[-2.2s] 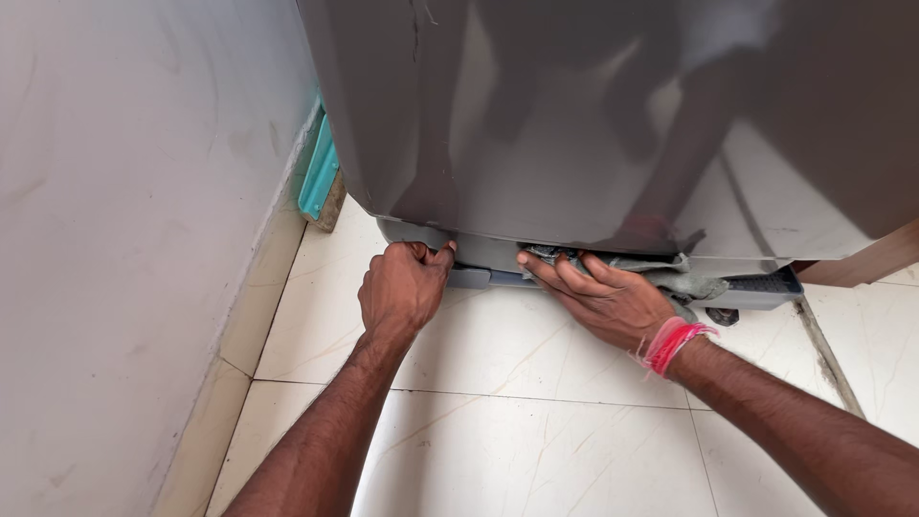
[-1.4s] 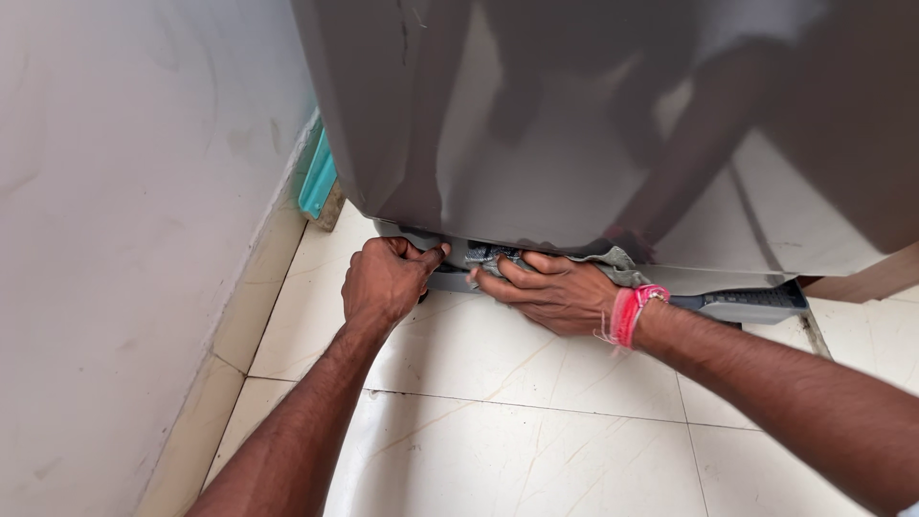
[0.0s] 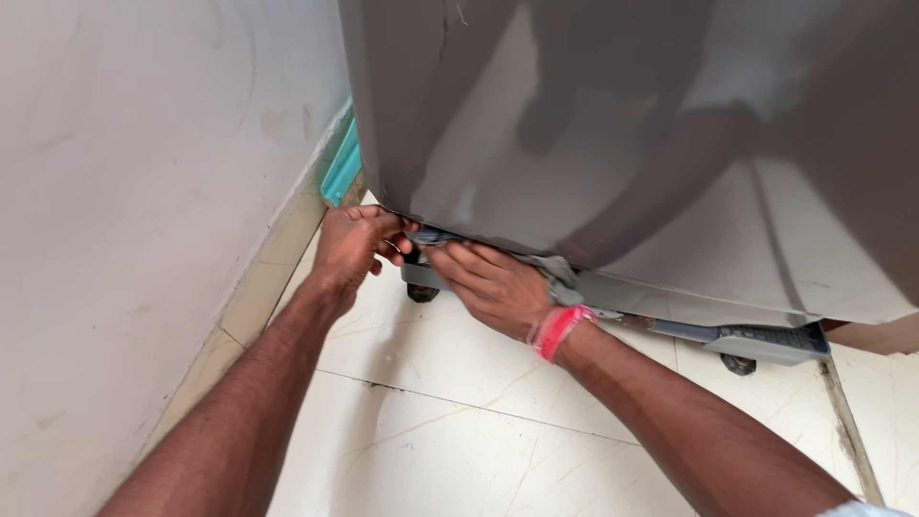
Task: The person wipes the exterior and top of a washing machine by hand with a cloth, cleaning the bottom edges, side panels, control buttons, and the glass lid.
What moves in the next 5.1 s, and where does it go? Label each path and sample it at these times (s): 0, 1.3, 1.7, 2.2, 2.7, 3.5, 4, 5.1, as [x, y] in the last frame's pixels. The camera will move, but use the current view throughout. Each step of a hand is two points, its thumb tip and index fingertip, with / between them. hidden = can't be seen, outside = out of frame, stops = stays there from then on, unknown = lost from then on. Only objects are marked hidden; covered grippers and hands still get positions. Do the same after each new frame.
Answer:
grey checked cloth: [524, 264] [518, 270] [514, 271] [513, 269] [511, 267] [501, 261] [509, 227] [550, 270]
left hand: [399, 223]/[407, 232] [395, 221]/[389, 220] [389, 217]/[389, 220] [383, 221]/[393, 213] [391, 216]/[396, 207] [383, 208]/[399, 208] [376, 209]/[390, 208] [401, 213]/[410, 212]
right hand: [459, 282]/[437, 256] [441, 275]/[423, 244] [450, 292]/[433, 259] [445, 289]/[435, 266] [440, 276]/[425, 234] [429, 276]/[409, 235] [443, 251]/[423, 214] [482, 300]/[459, 266]

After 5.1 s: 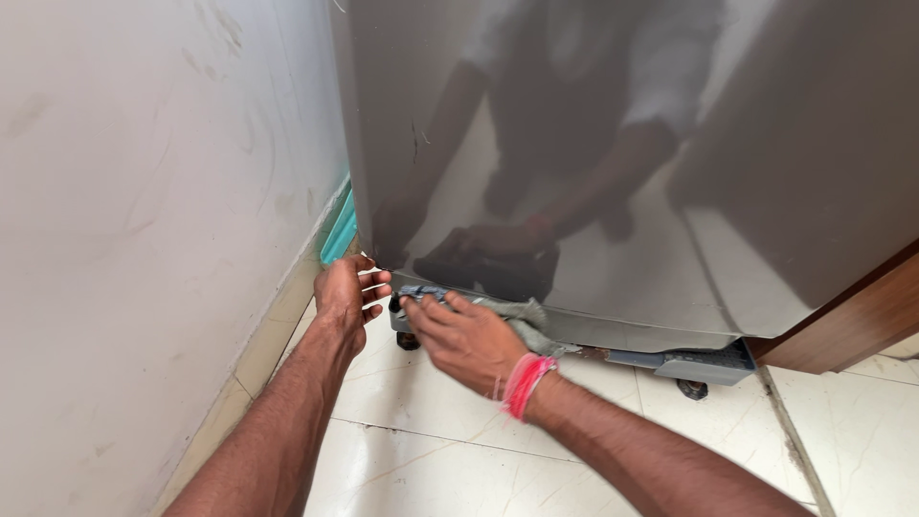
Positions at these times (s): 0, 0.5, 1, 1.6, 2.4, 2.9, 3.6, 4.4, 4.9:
grey checked cloth: [500, 312] [484, 292] [457, 287] [480, 314] [479, 308] [448, 309] [448, 304] [480, 307] [590, 327]
left hand: [365, 266]/[373, 265] [360, 268]/[373, 266] [340, 256]/[362, 264] [355, 270]/[375, 273] [346, 257]/[353, 263] [341, 255]/[353, 253] [346, 253]/[362, 257] [354, 255]/[368, 258] [375, 262]/[382, 261]
right hand: [440, 342]/[418, 312] [426, 320]/[405, 288] [393, 306]/[374, 275] [429, 340]/[412, 311] [429, 344]/[410, 320] [387, 329]/[382, 306] [387, 319]/[387, 298] [414, 320]/[394, 290] [537, 341]/[503, 312]

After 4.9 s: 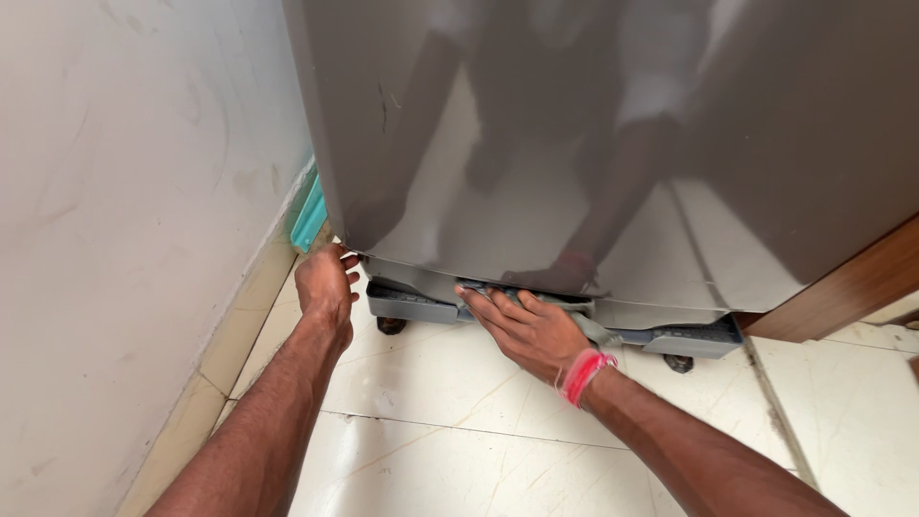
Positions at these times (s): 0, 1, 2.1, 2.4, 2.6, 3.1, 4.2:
grey checked cloth: [563, 310] [671, 329] [583, 339] [622, 315] [609, 342] [449, 315] [524, 309]
left hand: [340, 251]/[349, 249] [376, 264]/[373, 259] [417, 292]/[435, 299] [378, 293]/[398, 299] [349, 292]/[368, 299] [329, 310]/[339, 315] [391, 278]/[408, 290]
right hand: [511, 326]/[475, 298] [613, 346]/[575, 309] [558, 346]/[526, 318] [597, 343]/[545, 316] [556, 344]/[523, 328] [388, 341]/[366, 308] [476, 337]/[459, 318]

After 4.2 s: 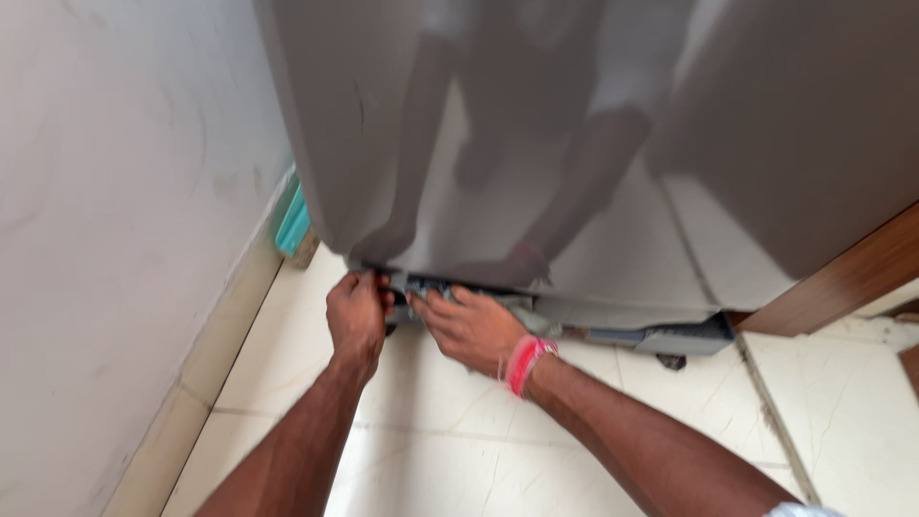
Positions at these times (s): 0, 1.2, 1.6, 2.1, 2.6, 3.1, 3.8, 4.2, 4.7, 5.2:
grey checked cloth: [505, 306] [547, 313] [490, 307] [588, 322] [533, 380] [492, 335] [514, 357] [628, 367] [664, 383] [789, 386]
left hand: [370, 274]/[388, 286] [350, 253]/[365, 263] [357, 256]/[371, 269] [372, 260]/[385, 275] [408, 288]/[420, 297] [482, 300]/[481, 308] [453, 311]/[471, 309] [507, 308]/[527, 327] [574, 334]/[600, 334] [596, 328]/[621, 328]
right hand: [456, 334]/[440, 314] [494, 329]/[471, 303] [435, 326]/[420, 300] [544, 345]/[516, 321] [553, 370]/[537, 335] [523, 339]/[523, 339] [566, 348]/[569, 343] [665, 357]/[664, 356] [711, 358]/[714, 359] [835, 365]/[845, 345]

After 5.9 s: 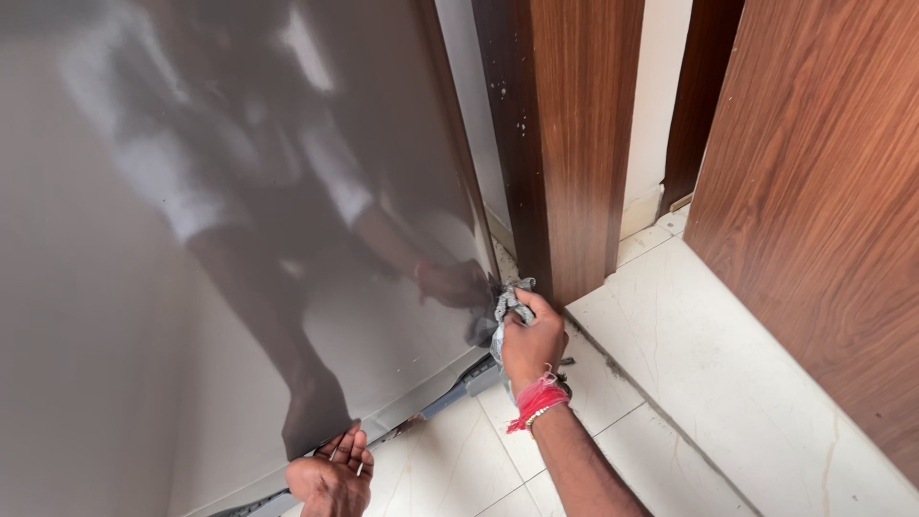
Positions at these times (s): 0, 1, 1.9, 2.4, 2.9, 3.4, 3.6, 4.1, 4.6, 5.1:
grey checked cloth: [507, 319] [491, 287] [498, 190] [518, 284] [500, 86] [508, 150] [517, 152] [501, 95] [495, 195] [463, 93]
left hand: [320, 451]/[339, 435] [325, 435]/[335, 441] [347, 373]/[357, 379] [403, 305]/[411, 315] [435, 279]/[431, 285] [442, 82]/outside [444, 87]/[483, 7] [404, 16]/outside [405, 3]/outside [409, 29]/outside
right hand: [509, 313]/[511, 292] [498, 261]/[499, 238] [504, 175]/[511, 146] [522, 273]/[523, 255] [498, 87]/[500, 41] [509, 156]/[509, 121] [515, 155]/[513, 118] [497, 118]/[500, 62] [499, 188]/[491, 156] [459, 120]/[459, 74]

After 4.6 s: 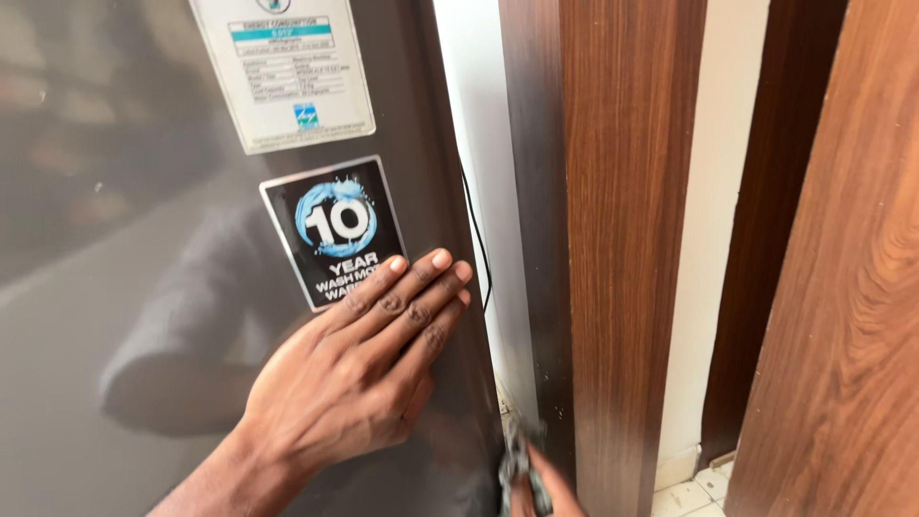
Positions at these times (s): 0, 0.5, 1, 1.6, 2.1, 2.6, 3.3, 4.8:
grey checked cloth: [517, 460] [489, 378] [495, 392] [478, 396] [470, 235] [487, 369] [476, 196] [433, 78]
left hand: [421, 355]/[457, 282] [423, 369]/[456, 290] [420, 388]/[449, 314] [404, 389]/[435, 327] [413, 409]/[432, 356] [407, 427]/[425, 383] outside [338, 23]/outside
right hand: [523, 453]/[521, 415] [480, 402]/[488, 361] [499, 402]/[499, 362] [479, 414]/[475, 381] [460, 253]/[467, 203] [477, 393]/[480, 336] [464, 228]/[466, 171] [411, 110]/[411, 27]

